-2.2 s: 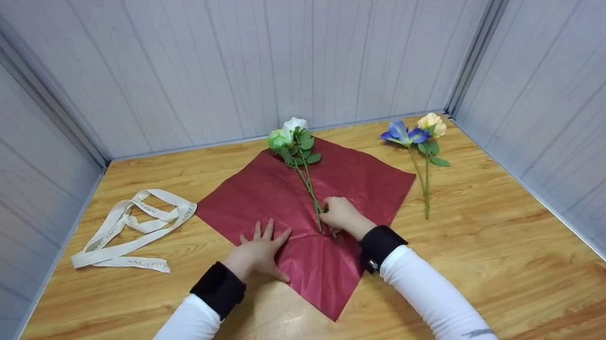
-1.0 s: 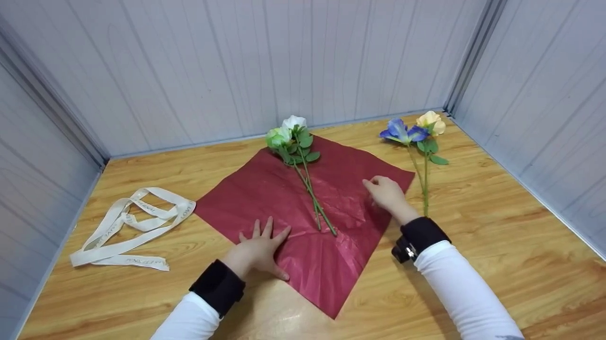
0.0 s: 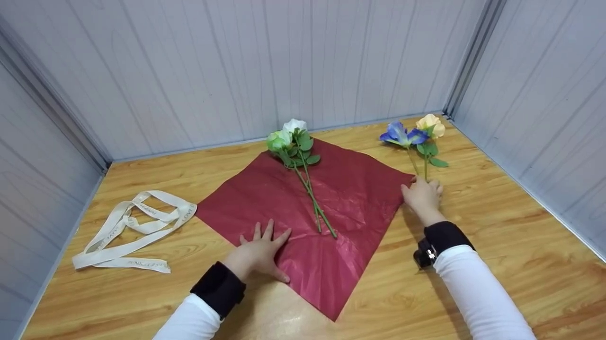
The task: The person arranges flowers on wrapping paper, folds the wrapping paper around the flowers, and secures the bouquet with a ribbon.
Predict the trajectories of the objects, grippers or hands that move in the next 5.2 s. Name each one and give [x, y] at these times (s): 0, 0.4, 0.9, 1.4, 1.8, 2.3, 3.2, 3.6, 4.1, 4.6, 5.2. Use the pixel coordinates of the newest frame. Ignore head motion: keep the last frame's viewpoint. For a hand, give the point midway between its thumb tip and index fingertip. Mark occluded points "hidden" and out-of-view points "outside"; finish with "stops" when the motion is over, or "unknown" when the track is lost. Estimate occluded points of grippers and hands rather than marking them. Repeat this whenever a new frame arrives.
peach rose with leafy stem: [426, 157] [427, 157] [423, 157] [423, 158] [422, 159] [423, 153] [416, 129] [400, 122] [377, 113] [357, 113] [332, 133]
right hand: [405, 182] [416, 188] [414, 203] [412, 203] [413, 203] [412, 196] [402, 182] [390, 179] [371, 174] [353, 177] [335, 190]

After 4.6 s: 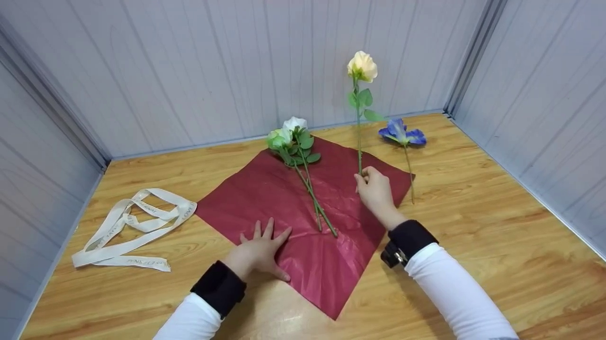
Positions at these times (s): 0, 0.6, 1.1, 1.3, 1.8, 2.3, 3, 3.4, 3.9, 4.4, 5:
peach rose with leafy stem: [358, 111] [333, 132] [322, 143] [320, 149] [316, 155] [316, 157] [317, 161] stops
right hand: [353, 175] [336, 188] [329, 196] [328, 200] [325, 205] [326, 209] [325, 215] [325, 214] [326, 215] [330, 212] [345, 204]

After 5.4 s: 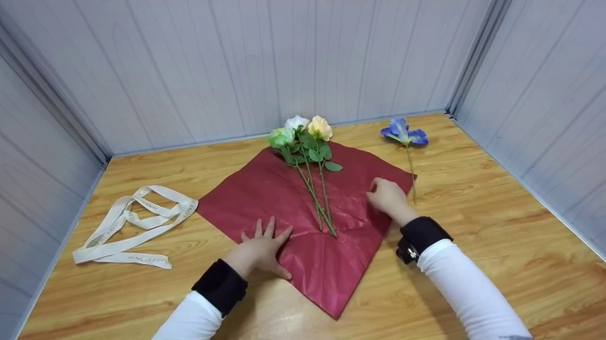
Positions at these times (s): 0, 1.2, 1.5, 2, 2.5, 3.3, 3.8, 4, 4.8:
blue iris with thin stem: [409, 156] [409, 156] [410, 156] hidden hidden [392, 132] [380, 121] [370, 118] [320, 136]
right hand: [368, 192] [413, 192] [414, 194] unknown

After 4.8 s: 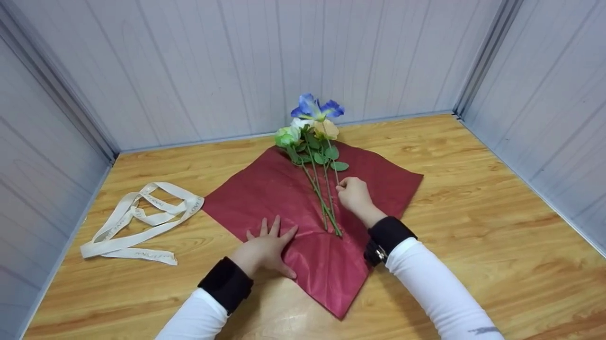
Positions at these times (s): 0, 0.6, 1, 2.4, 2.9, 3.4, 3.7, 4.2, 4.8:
blue iris with thin stem: [327, 135] [318, 148] [316, 151] [321, 157] stops
right hand: [334, 186] [331, 197] [325, 202] [326, 207] [338, 208] [343, 223] [351, 236] [361, 252] [358, 237]

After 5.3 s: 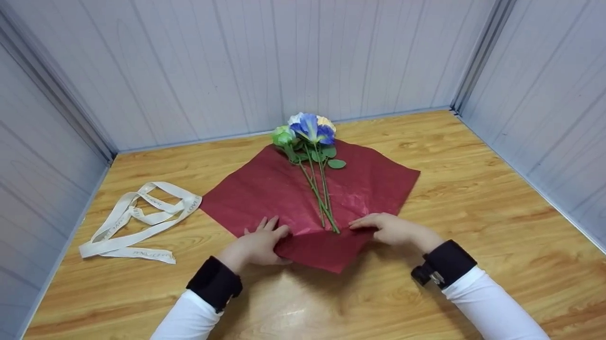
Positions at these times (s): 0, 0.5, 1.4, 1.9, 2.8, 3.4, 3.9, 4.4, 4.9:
left hand: [288, 248] [271, 240] [266, 232] [327, 242] [319, 252] stops
right hand: [360, 229] [362, 225] [369, 217] [367, 216] [346, 206] [306, 248] [320, 243] [355, 236] [382, 234]

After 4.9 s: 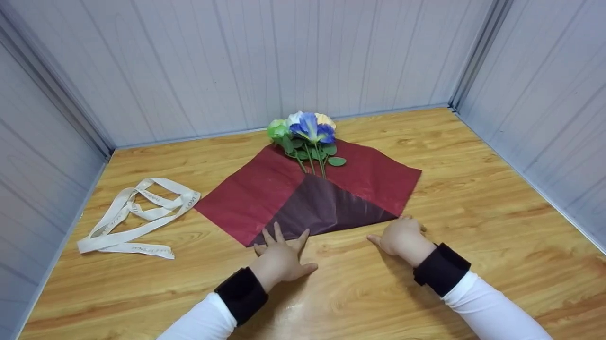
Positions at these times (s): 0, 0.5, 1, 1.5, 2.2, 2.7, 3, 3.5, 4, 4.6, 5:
left hand: [310, 246] [307, 245] [303, 243] [272, 237] [240, 205] [219, 219] [212, 225] [235, 211] [245, 193] [270, 188] [284, 219]
right hand: [380, 230] [366, 224] [325, 220] [321, 220] [322, 221] [322, 222] [323, 222] [321, 220] stops

